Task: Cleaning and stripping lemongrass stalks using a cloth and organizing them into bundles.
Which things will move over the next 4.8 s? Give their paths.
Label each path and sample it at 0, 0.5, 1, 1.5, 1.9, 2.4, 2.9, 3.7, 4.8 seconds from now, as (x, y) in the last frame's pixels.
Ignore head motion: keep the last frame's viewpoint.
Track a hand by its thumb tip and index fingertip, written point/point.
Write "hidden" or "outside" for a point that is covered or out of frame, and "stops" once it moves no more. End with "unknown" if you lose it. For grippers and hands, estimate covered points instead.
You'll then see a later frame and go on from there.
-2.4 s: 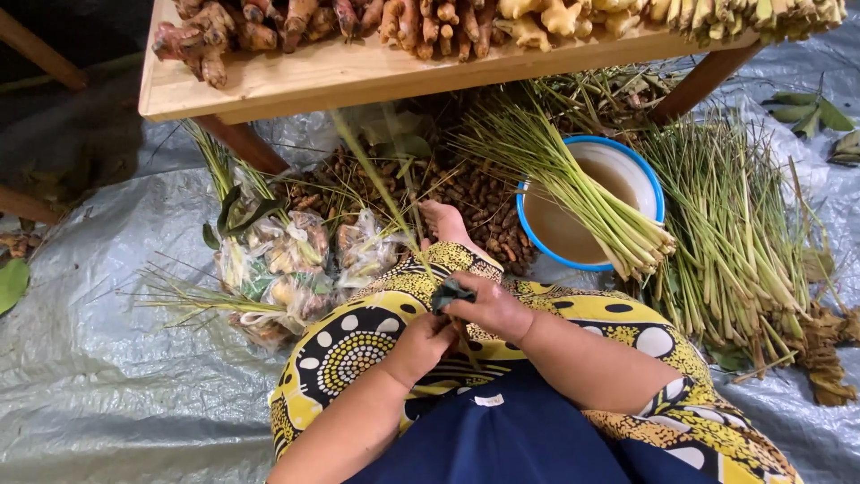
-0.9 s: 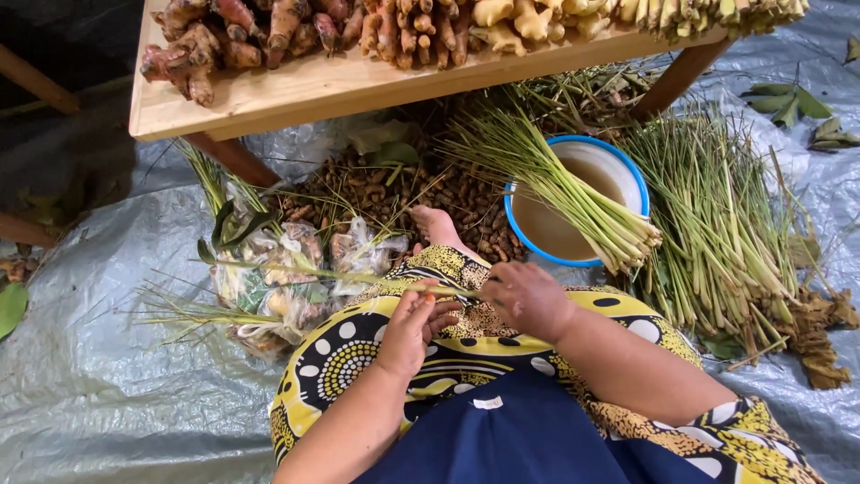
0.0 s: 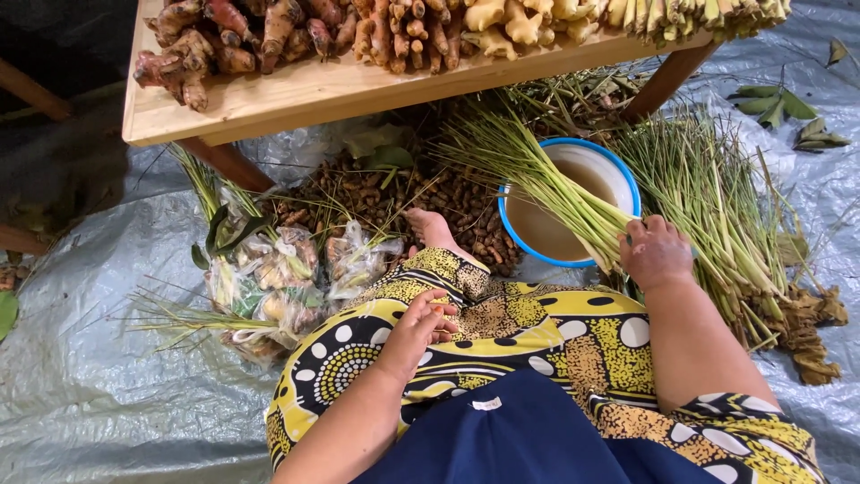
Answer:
dark green cloth: hidden hidden (584, 259) hidden hidden hidden hidden (716, 337) (483, 277)
thin lemongrass stalk: hidden hidden hidden hidden hidden hidden hidden (767, 184) (432, 227)
left hand: (439, 308)/(444, 292) (440, 312)/(448, 295) (440, 311)/(453, 305) (431, 303)/(453, 308) (438, 310)/(455, 311) (440, 316)/(454, 314) (441, 315)/(454, 314) (449, 321)/(462, 319) (420, 307)/(427, 311)
right hand: (621, 236)/(634, 233) (644, 232)/(660, 224) (568, 259)/(562, 247) (583, 237)/(589, 241) (732, 291)/(741, 261) (713, 280)/(724, 266) (712, 302)/(724, 303) (711, 298)/(698, 285) (498, 256)/(483, 239)

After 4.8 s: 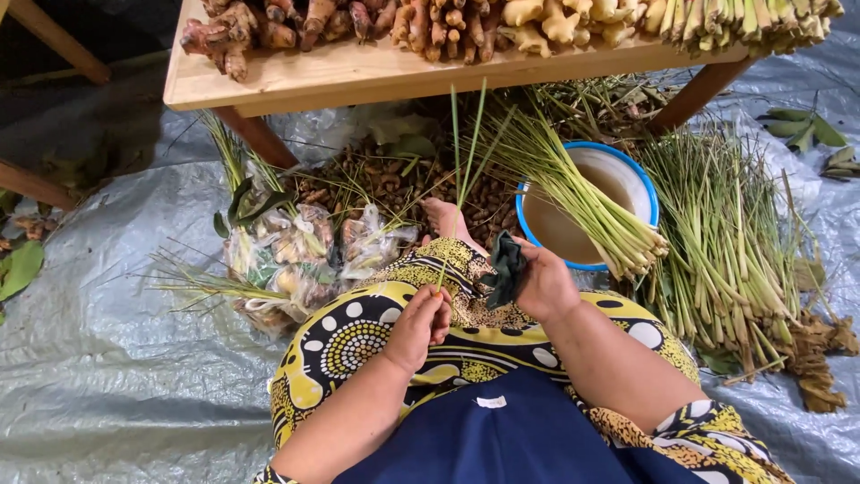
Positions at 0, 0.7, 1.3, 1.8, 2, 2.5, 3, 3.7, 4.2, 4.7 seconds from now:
dark green cloth: (505, 269) (456, 277) (565, 224) (600, 215) (494, 260) (454, 281) (458, 280) (446, 281) (437, 282) (482, 258)
thin lemongrass stalk: (458, 215) (479, 218) (532, 256) (441, 222) (436, 215) (466, 221) (444, 220) (308, 235) (331, 243) (317, 259)
left hand: (440, 294)/(447, 298) (453, 301)/(462, 315) (465, 329)/(463, 343) (428, 295)/(440, 296) (435, 294)/(447, 295) (447, 304)/(463, 304) (450, 309)/(456, 302) (384, 266)/(385, 267) (421, 280)/(426, 284) (384, 273)/(390, 273)
right hand: (523, 249)/(508, 231) (449, 286)/(450, 284) (573, 212)/(561, 225) (624, 200)/(588, 234) (497, 238)/(494, 261) (467, 277)/(461, 264) (462, 280)/(461, 272) (503, 265)/(508, 231) (441, 303)/(446, 280) (485, 254)/(481, 250)

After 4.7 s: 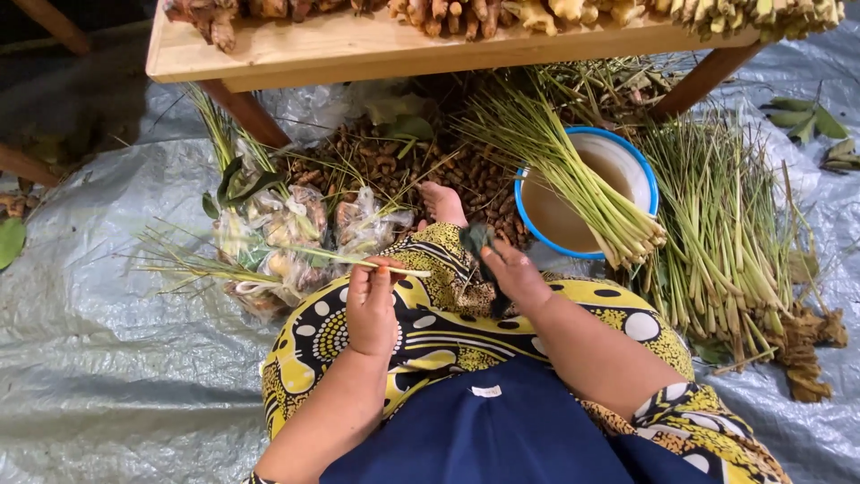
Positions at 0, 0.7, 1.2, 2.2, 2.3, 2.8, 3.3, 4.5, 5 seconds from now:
dark green cloth: (482, 253) (502, 238) (668, 208) (482, 269) (504, 247) (566, 216) (577, 218) (544, 237) (454, 289)
thin lemongrass stalk: (316, 253) (510, 240) (457, 221) (498, 226) (520, 228) (548, 238) (437, 203) (430, 209) (415, 232)
left hand: (383, 267)/(390, 267) (467, 324)/(471, 331) (438, 303)/(449, 298) (467, 312)/(474, 325) (469, 315)/(474, 328) (468, 328)/(467, 340) (430, 289)/(437, 299) (440, 291)/(447, 291) (423, 276)/(436, 274)
right hand: (486, 248)/(482, 244) (512, 227)/(507, 222) (711, 185)/(692, 193) (486, 260)/(485, 247) (514, 236)/(511, 222) (584, 195)/(579, 192) (610, 189)/(585, 194) (558, 211)/(553, 226) (456, 299)/(453, 297)

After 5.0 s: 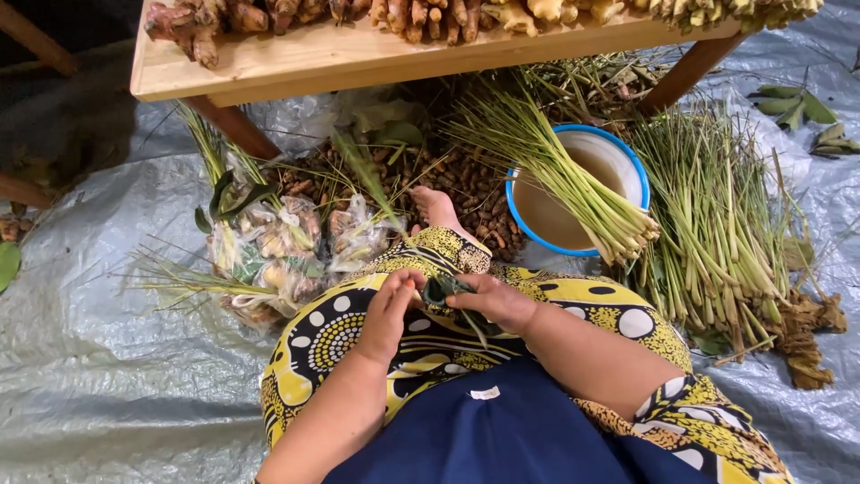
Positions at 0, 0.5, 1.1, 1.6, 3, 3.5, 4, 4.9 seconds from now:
dark green cloth: (443, 290) (441, 318) (460, 294) (456, 314) hidden (736, 250) (568, 306) (637, 317)
thin lemongrass stalk: (403, 235) (310, 258) (289, 279) (309, 281) (577, 180) hidden hidden hidden
left hand: (412, 279)/(424, 276) (371, 267)/(409, 268) (313, 268)/(346, 262) (334, 267)/(360, 261) (517, 321)/(512, 318) (511, 317)/(496, 308) (465, 234)/(475, 240) (436, 258)/(441, 240)
right hand: (446, 301)/(443, 299) (447, 324)/(439, 314) (448, 303)/(457, 284) (468, 313)/(445, 296) (645, 231)/(642, 232) (663, 230)/(673, 230) (552, 291)/(538, 279) (626, 292)/(618, 286)

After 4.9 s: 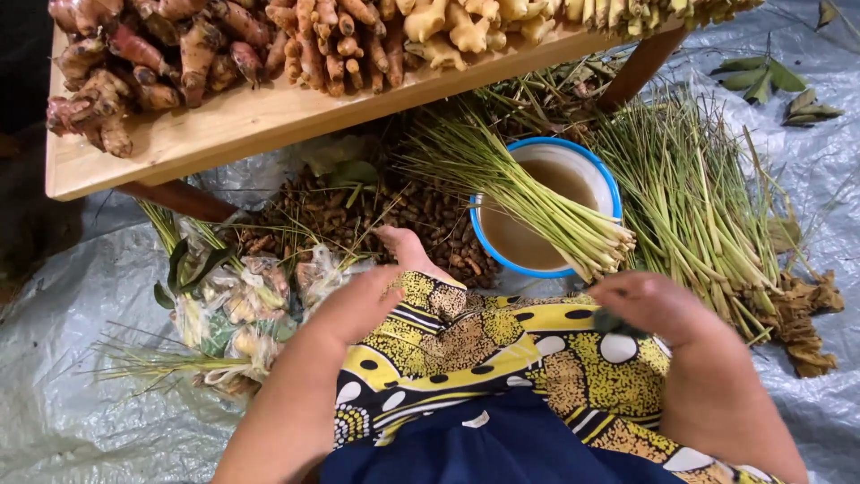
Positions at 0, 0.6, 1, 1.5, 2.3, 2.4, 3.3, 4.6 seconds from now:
dark green cloth: (613, 323) (596, 323) (584, 324) (566, 325) (443, 308) (456, 296) (525, 241) (490, 257)
leafy lemongrass stalk: hidden hidden hidden (498, 189) (453, 230) (470, 230) (440, 239) (427, 242)
left hand: (400, 293)/(404, 271) (406, 350)/(410, 329) (401, 335)/(404, 320) (435, 327)/(441, 303) (441, 324)/(444, 335) (449, 326)/(452, 340) (432, 324)/(446, 335) (427, 318)/(441, 328)
right hand: (598, 299)/(591, 292) (708, 288)/(718, 266) (725, 292)/(723, 287) (537, 293)/(532, 292) (442, 290)/(432, 277) (457, 269)/(445, 260) (559, 233)/(550, 203) (496, 245)/(513, 202)

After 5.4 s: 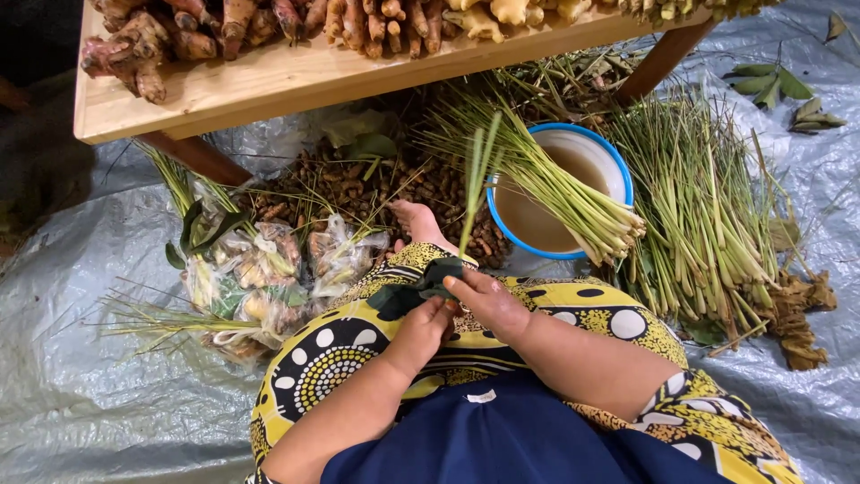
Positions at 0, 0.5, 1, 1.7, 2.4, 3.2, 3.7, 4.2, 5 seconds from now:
dark green cloth: (423, 286) (486, 247) (549, 211) (471, 264) (512, 234) (447, 277) (466, 263) (454, 264) (440, 322)
leafy lemongrass stalk: (469, 226) (507, 232) (539, 256) (434, 220) (518, 245) (421, 219) (497, 210) (477, 212) (329, 251)
left hand: (453, 300)/(458, 324) (467, 311)/(470, 333) (471, 325)/(465, 349) (429, 296)/(448, 308) (456, 320)/(457, 343) (430, 298)/(445, 307) (455, 311)/(465, 333) (450, 305)/(456, 329) (416, 279)/(442, 277)
right hand: (453, 280)/(445, 270) (486, 235)/(472, 229) (593, 194)/(571, 187) (492, 267)/(482, 255) (546, 213)/(526, 215) (451, 283)/(456, 302) (477, 259)/(468, 260) (462, 286)/(455, 295) (435, 313)/(444, 321)

